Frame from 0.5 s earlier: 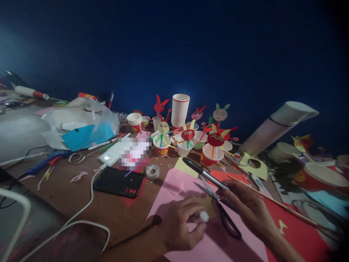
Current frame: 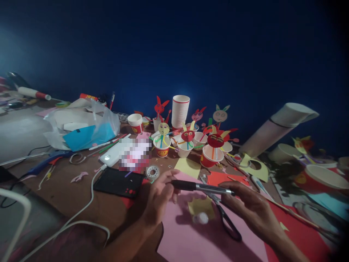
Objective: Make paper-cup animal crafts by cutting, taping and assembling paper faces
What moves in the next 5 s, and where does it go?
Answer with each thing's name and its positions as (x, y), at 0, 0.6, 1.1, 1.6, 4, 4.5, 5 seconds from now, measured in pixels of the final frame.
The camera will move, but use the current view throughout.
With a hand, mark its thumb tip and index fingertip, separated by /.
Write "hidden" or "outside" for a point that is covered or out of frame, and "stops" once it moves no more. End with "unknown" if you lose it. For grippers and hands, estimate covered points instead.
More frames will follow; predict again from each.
black and silver marker pen: (204, 188) (228, 194) (242, 204) (294, 170) (195, 194) (193, 193) (205, 195)
black marker cap: (182, 185) (198, 197) (205, 206) (173, 211) hidden hidden hidden
left hand: (172, 184)/(178, 174) (208, 202)/(209, 203) (213, 217)/(211, 219) (193, 223)/(177, 220) unknown
right hand: (223, 195)/(219, 189) (218, 194)/(214, 191) (228, 200)/(224, 201) (279, 162)/(264, 162) (196, 199)/(193, 201) (196, 198)/(193, 199) (203, 202)/(201, 203)

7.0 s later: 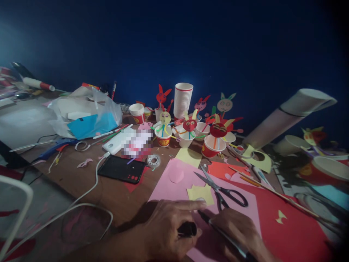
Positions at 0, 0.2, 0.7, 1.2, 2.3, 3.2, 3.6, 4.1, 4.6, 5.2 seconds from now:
black and silver marker pen: (225, 236) (213, 237) (205, 238) (206, 236) (221, 210) (223, 206) (231, 200) (229, 200) (227, 200) (221, 202)
black marker cap: (188, 229) (187, 229) (187, 229) (187, 229) (191, 217) (186, 196) (199, 203) (203, 208) stops
small white glue stick: (200, 200) (200, 200) (200, 200) (200, 200) hidden (197, 194) hidden hidden hidden hidden
left hand: (199, 236)/(200, 238) (198, 233)/(200, 236) (199, 233)/(200, 236) (198, 233)/(199, 236) (202, 218)/(211, 216) (188, 191)/(201, 189) (198, 198)/(215, 194) (199, 204)/(221, 201) (203, 203)/(222, 200) (204, 207)/(222, 202)
right hand: (220, 232)/(211, 226) (210, 232)/(201, 226) (203, 229)/(196, 228) (208, 228)/(200, 230) (218, 204)/(208, 195) (219, 205)/(211, 196) (225, 198)/(219, 191) (224, 198)/(218, 191) (220, 203)/(216, 193) (222, 209)/(211, 194)

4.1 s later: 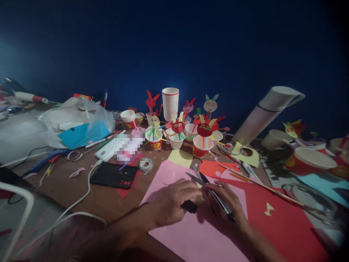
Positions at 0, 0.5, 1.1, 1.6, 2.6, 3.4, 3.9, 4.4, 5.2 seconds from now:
black and silver marker pen: (216, 197) (213, 197) (210, 200) (208, 201) (208, 203) (235, 198) (220, 240) (203, 235) (201, 234)
black marker cap: (189, 207) (191, 206) (190, 208) (191, 206) (188, 220) stops
left hand: (186, 203)/(206, 198) (190, 202)/(207, 197) (191, 206)/(207, 199) (193, 203)/(209, 200) (183, 213)/(204, 201) (180, 215)/(202, 201) (182, 213)/(204, 202) (186, 211)/(205, 201) (185, 210)/(205, 202)
right hand: (212, 195)/(206, 189) (208, 200)/(203, 191) (211, 207)/(199, 193) (209, 207)/(198, 195) (207, 201)/(196, 193) (224, 195)/(217, 191) (220, 234)/(206, 228) (203, 224)/(199, 229) (201, 221)/(198, 228)

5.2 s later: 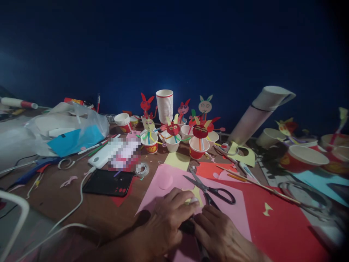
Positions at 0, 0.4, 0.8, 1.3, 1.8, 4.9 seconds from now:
black and silver marker pen: (200, 242) (201, 242) (211, 239) (219, 224) (220, 210) (187, 180)
left hand: (182, 217)/(202, 208) (180, 217)/(203, 207) (180, 218)/(203, 208) (178, 218)/(202, 207) (179, 225)/(202, 206) unknown
right hand: (200, 228)/(196, 236) (204, 229)/(199, 236) (209, 228)/(200, 228) (211, 225)/(206, 221) (210, 213)/(205, 210) (185, 183)/(184, 186)

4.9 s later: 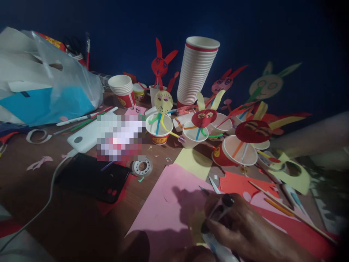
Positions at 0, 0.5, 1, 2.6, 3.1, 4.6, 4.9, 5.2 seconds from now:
black and silver marker pen: (217, 213) (209, 211) (295, 227) outside (279, 258) (235, 185) (230, 184) (230, 186)
black marker cap: hidden hidden hidden (157, 156) (131, 136) (167, 159) (175, 173) (181, 183)
small white glue stick: hidden hidden hidden (188, 172) (158, 151) (186, 186) (189, 178) (189, 174)
right hand: (212, 218)/(210, 223) (210, 222)/(215, 234) (274, 226)/(265, 221) outside/(307, 255) outside/(267, 234) (240, 199)/(235, 183) (241, 202)/(233, 184) (236, 196)/(230, 184)

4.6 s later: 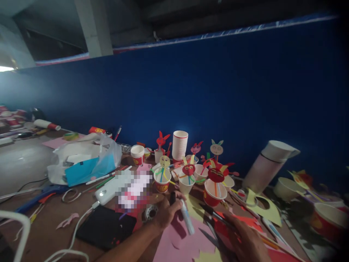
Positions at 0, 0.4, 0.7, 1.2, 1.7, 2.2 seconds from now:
black and silver marker pen: (222, 218) (221, 220) (222, 223) (222, 220) (217, 228) (213, 231)
black marker cap: (172, 198) (179, 208) (183, 213) (186, 209) (181, 209) (183, 213)
small white glue stick: (187, 217) (187, 210) (187, 205) hidden hidden hidden
left hand: (183, 201)/(185, 200) (186, 206)/(186, 195) (188, 212)/(191, 198) (186, 213)/(192, 194) (184, 206)/(189, 193) (180, 210)/(190, 200)
right hand: (228, 230)/(222, 217) (232, 236)/(223, 220) (228, 231)/(222, 222) (237, 248)/(222, 221) (225, 240)/(219, 227) (220, 237)/(214, 227)

